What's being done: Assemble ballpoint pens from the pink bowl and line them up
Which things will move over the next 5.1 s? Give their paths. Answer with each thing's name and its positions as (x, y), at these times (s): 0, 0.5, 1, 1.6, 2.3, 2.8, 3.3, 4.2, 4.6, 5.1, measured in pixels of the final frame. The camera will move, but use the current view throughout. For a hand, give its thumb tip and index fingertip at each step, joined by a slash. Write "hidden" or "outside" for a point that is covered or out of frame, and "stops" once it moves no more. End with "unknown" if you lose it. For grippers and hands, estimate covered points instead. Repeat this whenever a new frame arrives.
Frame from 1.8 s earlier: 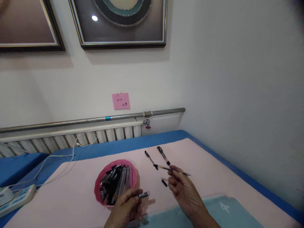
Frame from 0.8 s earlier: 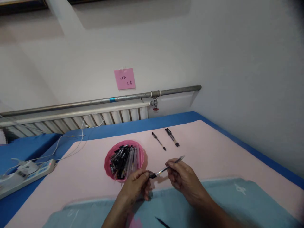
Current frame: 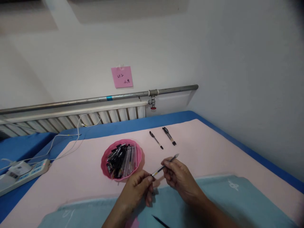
clear pen barrel with refill: (164, 167) (164, 165) (164, 165) (176, 161) (183, 157) (183, 156) (177, 157) (173, 176) (170, 179) (169, 181)
clear pen cap with black clip: hidden hidden hidden hidden hidden (148, 158) (145, 165) (153, 170) stops
small black pen end plug: (150, 177) (150, 177) (151, 175) (151, 178) (151, 181) hidden hidden hidden hidden (137, 190)
silver pen tip cone: (177, 155) (177, 155) (178, 155) (190, 152) (198, 150) (198, 149) (190, 149) (168, 152) (162, 158) (160, 160)
left hand: (154, 176)/(154, 182) (154, 175)/(152, 180) (151, 168)/(154, 180) (150, 167)/(150, 187) (153, 181)/(150, 186) (153, 161)/(152, 161) (144, 166)/(146, 160) (151, 173)/(154, 170) (150, 173)/(153, 170) (147, 171)/(146, 162)
right hand: (164, 160)/(163, 164) (165, 159)/(164, 164) (164, 159)/(164, 164) (175, 156)/(175, 159) (183, 152)/(182, 155) (182, 150)/(182, 155) (177, 152)/(176, 156) (165, 162)/(160, 165) (160, 171)/(159, 175) (158, 174)/(158, 179)

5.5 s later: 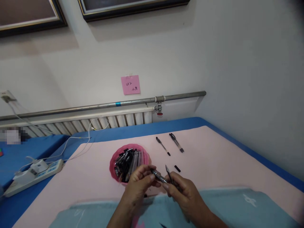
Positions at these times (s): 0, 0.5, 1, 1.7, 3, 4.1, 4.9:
clear pen barrel with refill: (176, 189) (182, 187) (182, 186) (184, 181) (193, 177) (178, 187) (145, 170)
clear pen cap with black clip: (159, 176) (151, 171) (150, 171) (132, 170) (154, 171) hidden (138, 176)
small black pen end plug: (145, 196) (145, 196) (145, 196) (145, 196) (164, 174) (166, 171) (164, 174)
silver pen tip cone: (167, 168) (174, 160) (174, 159) (176, 158) (182, 155) hidden hidden
left hand: (154, 174)/(154, 168) (148, 169)/(150, 164) (148, 169)/(151, 164) (131, 161)/(134, 160) (165, 168)/(162, 166) (162, 168)/(163, 171) (137, 157)/(139, 156)
right hand: (164, 182)/(167, 190) (170, 169)/(174, 182) (170, 168)/(172, 179) (173, 166)/(177, 177) (180, 162)/(186, 175) (166, 170)/(165, 187) (168, 174)/(163, 176)

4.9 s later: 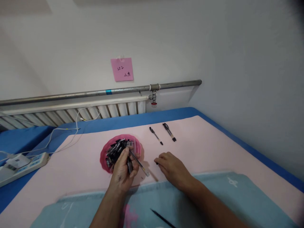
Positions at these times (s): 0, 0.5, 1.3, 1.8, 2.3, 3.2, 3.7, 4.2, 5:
clear pen barrel with refill: (137, 160) (140, 156) (144, 157) (144, 157) (144, 158) (145, 160) (145, 162) (150, 163) (157, 161)
clear pen cap with black clip: (130, 166) (133, 169) (135, 170) (135, 171) (136, 171) (137, 172) (137, 172) (141, 171) (140, 168)
small black pen end plug: (156, 163) (161, 150) (161, 155) (161, 156) (161, 157) (162, 160) (161, 165) hidden hidden
silver pen tip cone: hidden (126, 158) (129, 158) (129, 159) (129, 159) (129, 160) (129, 159) (136, 155) (143, 148)
left hand: (129, 148)/(132, 147) (140, 155)/(138, 152) (143, 155)/(140, 155) (143, 155)/(139, 155) (144, 155)/(140, 156) (146, 158)/(142, 158) (146, 158)/(141, 160) (142, 153)/(149, 156) (143, 159)/(145, 152)
right hand: (161, 163)/(155, 165) (162, 152)/(159, 153) (162, 153)/(162, 154) (163, 156)/(162, 154) (163, 157)/(161, 156) (163, 159)/(164, 167) (162, 163)/(165, 172) (158, 167)/(154, 168) (160, 161)/(158, 165)

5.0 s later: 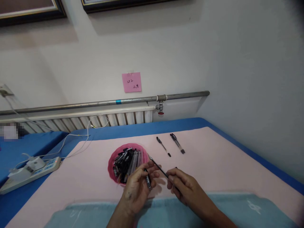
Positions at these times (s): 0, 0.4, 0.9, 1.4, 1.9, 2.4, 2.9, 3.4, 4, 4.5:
clear pen barrel with refill: (165, 174) (165, 183) (165, 185) (165, 186) (165, 185) (179, 172) (186, 169) (173, 182) (164, 182) (165, 182)
clear pen cap with black clip: (148, 181) (145, 180) (143, 184) (143, 182) (142, 181) (136, 178) (146, 185) (151, 194) (138, 178) (141, 180)
black rubber pen grip: (178, 170) (178, 170) (178, 170) (178, 170) (178, 170) (178, 170) (178, 165) (164, 177) (144, 163) (147, 164)
silver pen tip cone: (151, 159) (148, 167) (148, 166) (147, 166) (147, 164) (147, 167) (147, 169) hidden hidden hidden
left hand: (151, 171)/(153, 163) (150, 164)/(151, 161) (147, 162)/(148, 170) (148, 163)/(148, 165) (149, 164)/(150, 163) (140, 160)/(140, 164) (154, 172)/(152, 172) (163, 177)/(165, 175) (144, 162)/(143, 162) (146, 162)/(145, 163)
right hand: (169, 174)/(166, 178) (166, 180)/(167, 188) (164, 184)/(166, 188) (164, 183)/(167, 189) (164, 182)/(167, 188) (181, 173)/(181, 176) (181, 170)/(183, 174) (163, 180)/(169, 187) (163, 182)/(161, 191) (164, 181)/(161, 190)

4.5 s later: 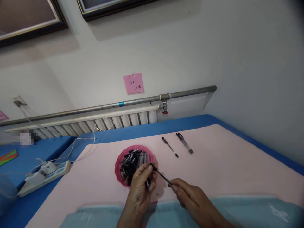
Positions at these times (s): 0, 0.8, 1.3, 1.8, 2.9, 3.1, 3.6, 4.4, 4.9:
clear pen barrel with refill: (173, 186) (173, 188) (175, 188) hidden (176, 195) (174, 195) (174, 190) (176, 189) (176, 190)
clear pen cap with black clip: (148, 184) (155, 189) (151, 185) (148, 182) (148, 188) (147, 185) (150, 188) (154, 188) (154, 187)
black rubber pen grip: (153, 167) (159, 173) (165, 175) hidden (163, 187) (161, 183) (163, 179) (164, 177) (164, 176)
left hand: (152, 165)/(152, 166) (160, 168)/(161, 171) (168, 174)/(167, 179) (153, 169)/(151, 163) (157, 182)/(159, 166) (156, 177)/(155, 162) (156, 168)/(154, 174) (158, 168)/(158, 173) (159, 168)/(158, 175)

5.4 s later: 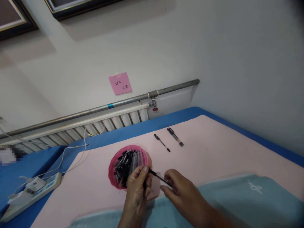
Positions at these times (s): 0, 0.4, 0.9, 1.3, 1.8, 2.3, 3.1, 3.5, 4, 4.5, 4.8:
clear pen barrel with refill: (166, 182) (166, 183) (167, 184) (168, 178) (169, 175) (163, 184) (162, 184) (162, 183) (161, 184) stops
clear pen cap with black clip: (145, 184) (145, 185) (146, 185) (145, 185) (144, 178) (136, 173) (141, 172) (142, 173) (144, 174) (145, 174) (142, 172)
black rubber pen grip: (152, 172) (153, 173) (154, 173) (157, 168) (159, 170) (154, 180) (153, 178) (153, 178) (152, 179) (150, 177) (147, 176)
silver pen tip cone: hidden hidden hidden (151, 164) (152, 168) (147, 178) (147, 175) hidden hidden hidden hidden
left hand: (148, 165)/(148, 172) (147, 165)/(147, 172) (148, 166)/(148, 172) (146, 165)/(150, 165) (150, 178)/(147, 159) (137, 165)/(133, 154) (143, 165)/(138, 155) (145, 166)/(141, 159) (149, 167)/(144, 161) (147, 166)/(143, 161) (143, 164)/(139, 158)
right hand: (163, 184)/(165, 185) (163, 184)/(165, 186) (162, 185)/(165, 188) (165, 178)/(168, 184) (169, 178)/(166, 179) (164, 186)/(165, 190) (163, 185)/(163, 190) (163, 184)/(164, 190) (162, 184)/(164, 191) (163, 185)/(161, 188) (168, 184)/(163, 187)

